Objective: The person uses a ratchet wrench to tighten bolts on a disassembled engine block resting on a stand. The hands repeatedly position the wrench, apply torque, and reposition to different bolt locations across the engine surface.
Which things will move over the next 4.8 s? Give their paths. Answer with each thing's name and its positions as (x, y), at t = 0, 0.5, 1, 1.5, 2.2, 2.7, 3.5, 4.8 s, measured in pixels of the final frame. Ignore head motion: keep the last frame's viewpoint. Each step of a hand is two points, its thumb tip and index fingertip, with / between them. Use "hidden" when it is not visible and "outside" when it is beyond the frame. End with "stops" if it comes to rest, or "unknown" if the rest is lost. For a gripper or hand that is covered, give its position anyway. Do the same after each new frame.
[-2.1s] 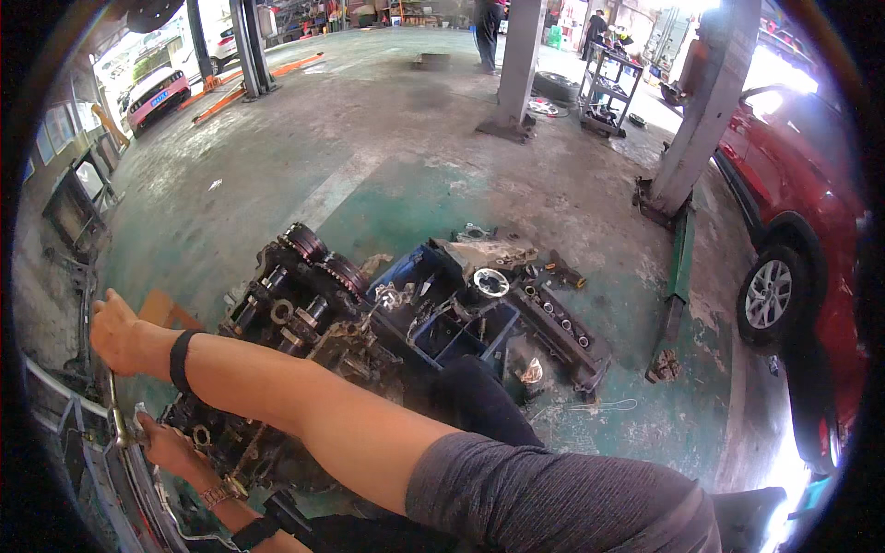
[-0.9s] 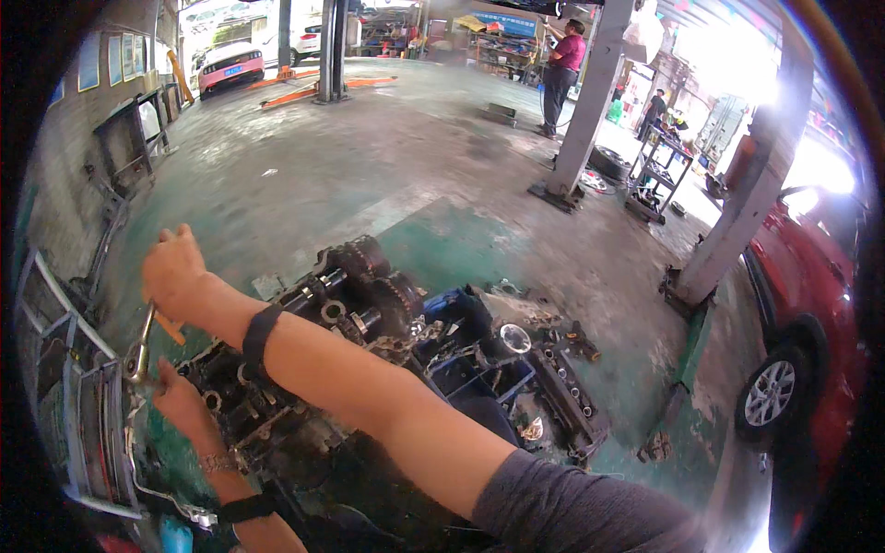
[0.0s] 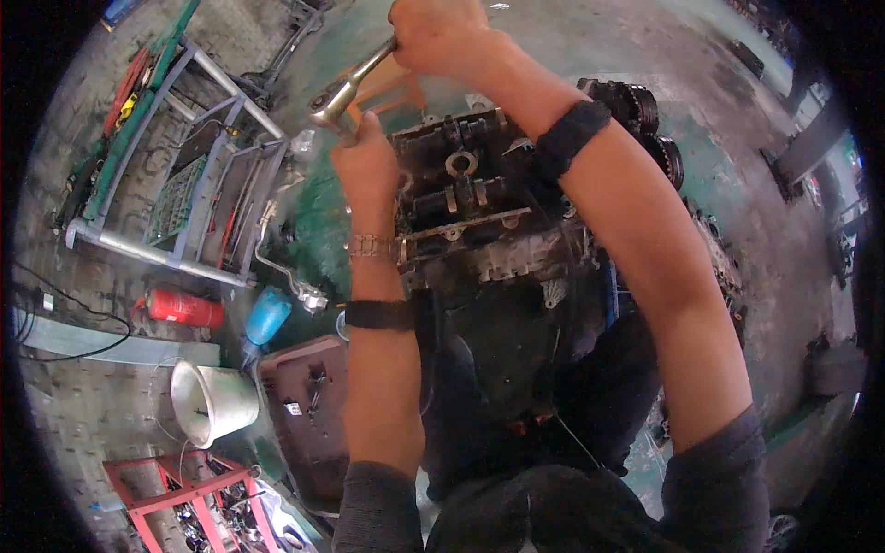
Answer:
chrome ratchet wrench with socket extension: (365, 68) (384, 67) (362, 86) (344, 94) (321, 119) (346, 107) (417, 126) (357, 98)
left hand: (368, 117)/(380, 140) (381, 105)/(389, 123) (366, 117)/(380, 151) (355, 133)/(370, 172) (343, 147)/(365, 180) (358, 147)/(382, 182) (365, 149)/(385, 169) (376, 130)/(392, 162)
right hand: (379, 66)/(412, 31) (419, 35)/(418, 24) (395, 54)/(395, 35) (372, 68)/(369, 50) (323, 96)/(322, 85) (352, 82)/(358, 70) (475, 130)/(486, 89) (355, 82)/(341, 62)

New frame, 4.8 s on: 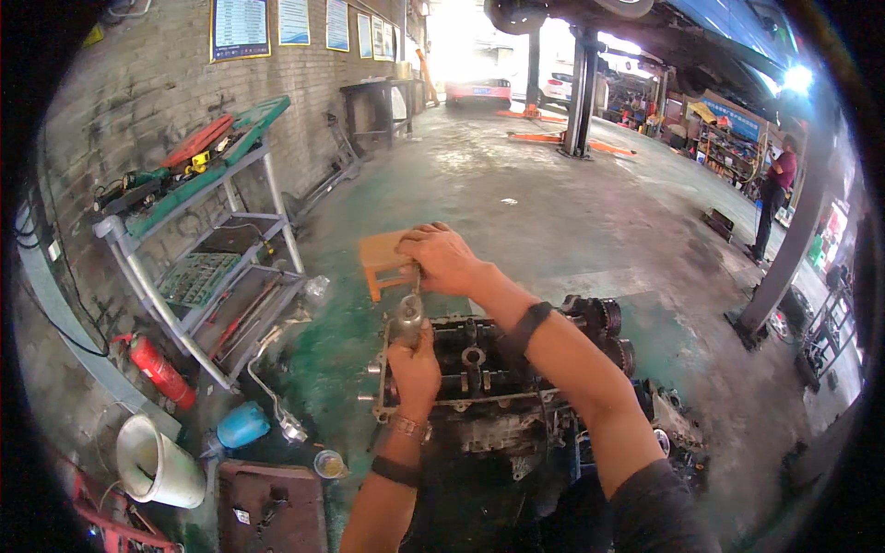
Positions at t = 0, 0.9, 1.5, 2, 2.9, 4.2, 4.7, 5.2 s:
chrome ratchet wrench with socket extension: (413, 288) (452, 295) (461, 346) (454, 294) (439, 288) (445, 289) (423, 289) (470, 309)
right hand: (411, 271)/(406, 252) (474, 285)/(486, 276) (510, 401)/(517, 354) (469, 280)/(467, 263) (438, 267)/(457, 266) (449, 271)/(446, 253) (416, 265)/(430, 261) (498, 314)/(510, 300)

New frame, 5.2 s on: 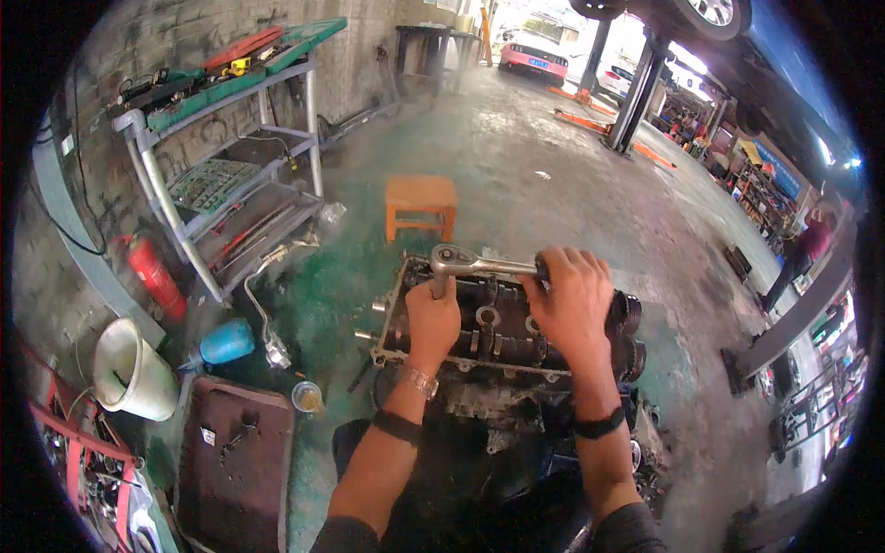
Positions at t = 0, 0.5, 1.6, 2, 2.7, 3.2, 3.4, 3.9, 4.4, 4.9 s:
chrome ratchet wrench with socket extension: (501, 265) (499, 302) (429, 228) (439, 235) (479, 283) (468, 298) (467, 271) (398, 222) (421, 217) (433, 226)
left hand: (455, 275)/(447, 300) (453, 274)/(447, 291) (436, 267)/(431, 304) (430, 269)/(428, 302) (431, 268)/(429, 291) (421, 269)/(421, 290) (418, 270)/(420, 291) (418, 266)/(410, 294) (423, 258)/(415, 288) (415, 256)/(413, 283)
right hand: (530, 277)/(547, 266) (540, 357)/(553, 314) (419, 214)/(430, 205) (453, 225)/(459, 215) (527, 318)/(548, 293) (516, 351)/(542, 309) (520, 290)/(537, 269) (402, 208)/(415, 188) (439, 212)/(448, 199) (465, 229)/(480, 213)

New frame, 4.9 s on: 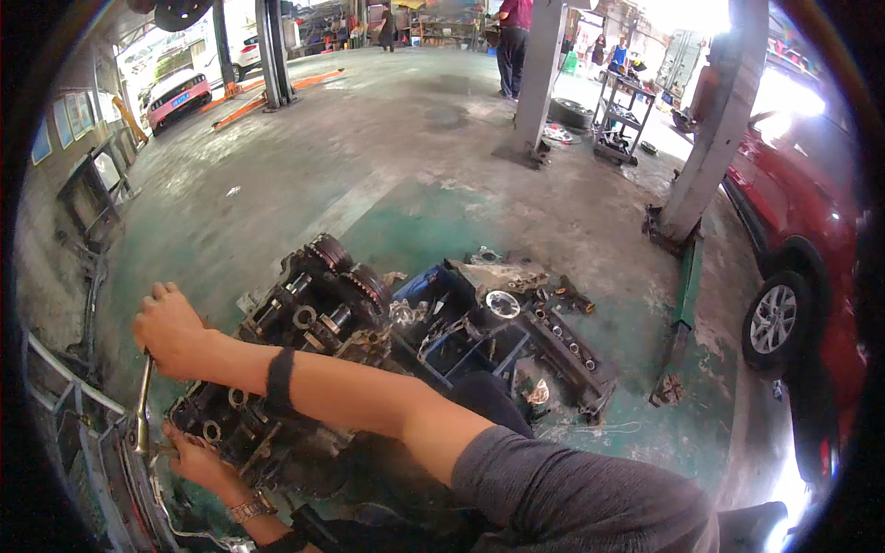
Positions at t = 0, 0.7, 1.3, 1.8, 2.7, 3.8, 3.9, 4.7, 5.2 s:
chrome ratchet wrench with socket extension: (145, 387) (170, 403) (158, 390) (127, 404) (138, 398) (179, 418) (181, 415) (137, 388) (150, 386)
right hand: (162, 359)/(157, 335) (222, 392)/(204, 346) (201, 359)/(185, 334) (132, 381)/(122, 370) (143, 374)/(139, 359) (245, 415)/(229, 382) (243, 406)/(227, 375) (151, 360)/(143, 348) (180, 361)/(172, 338)

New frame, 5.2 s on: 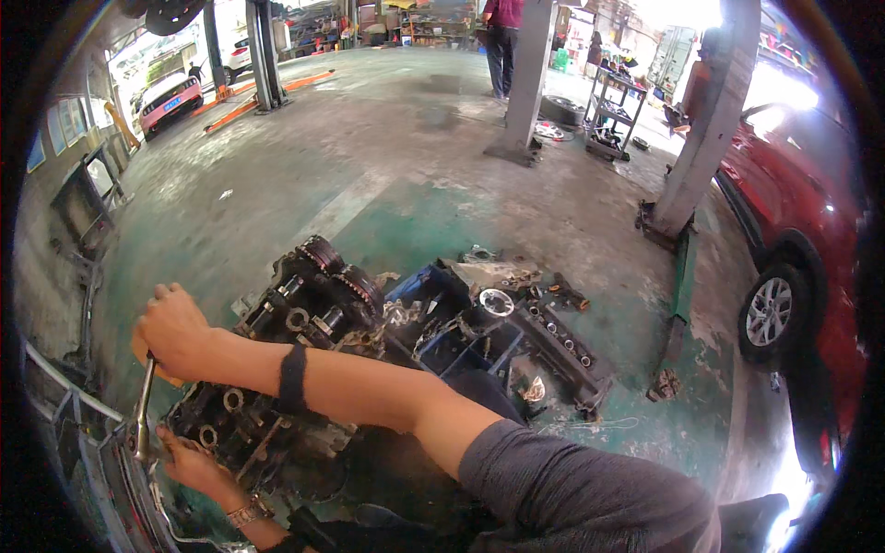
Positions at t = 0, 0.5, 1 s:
chrome ratchet wrench with socket extension: (145, 393) (180, 444) (174, 423)
right hand: (174, 367)/(166, 344) (249, 448)/(214, 399) (239, 415)/(211, 381)

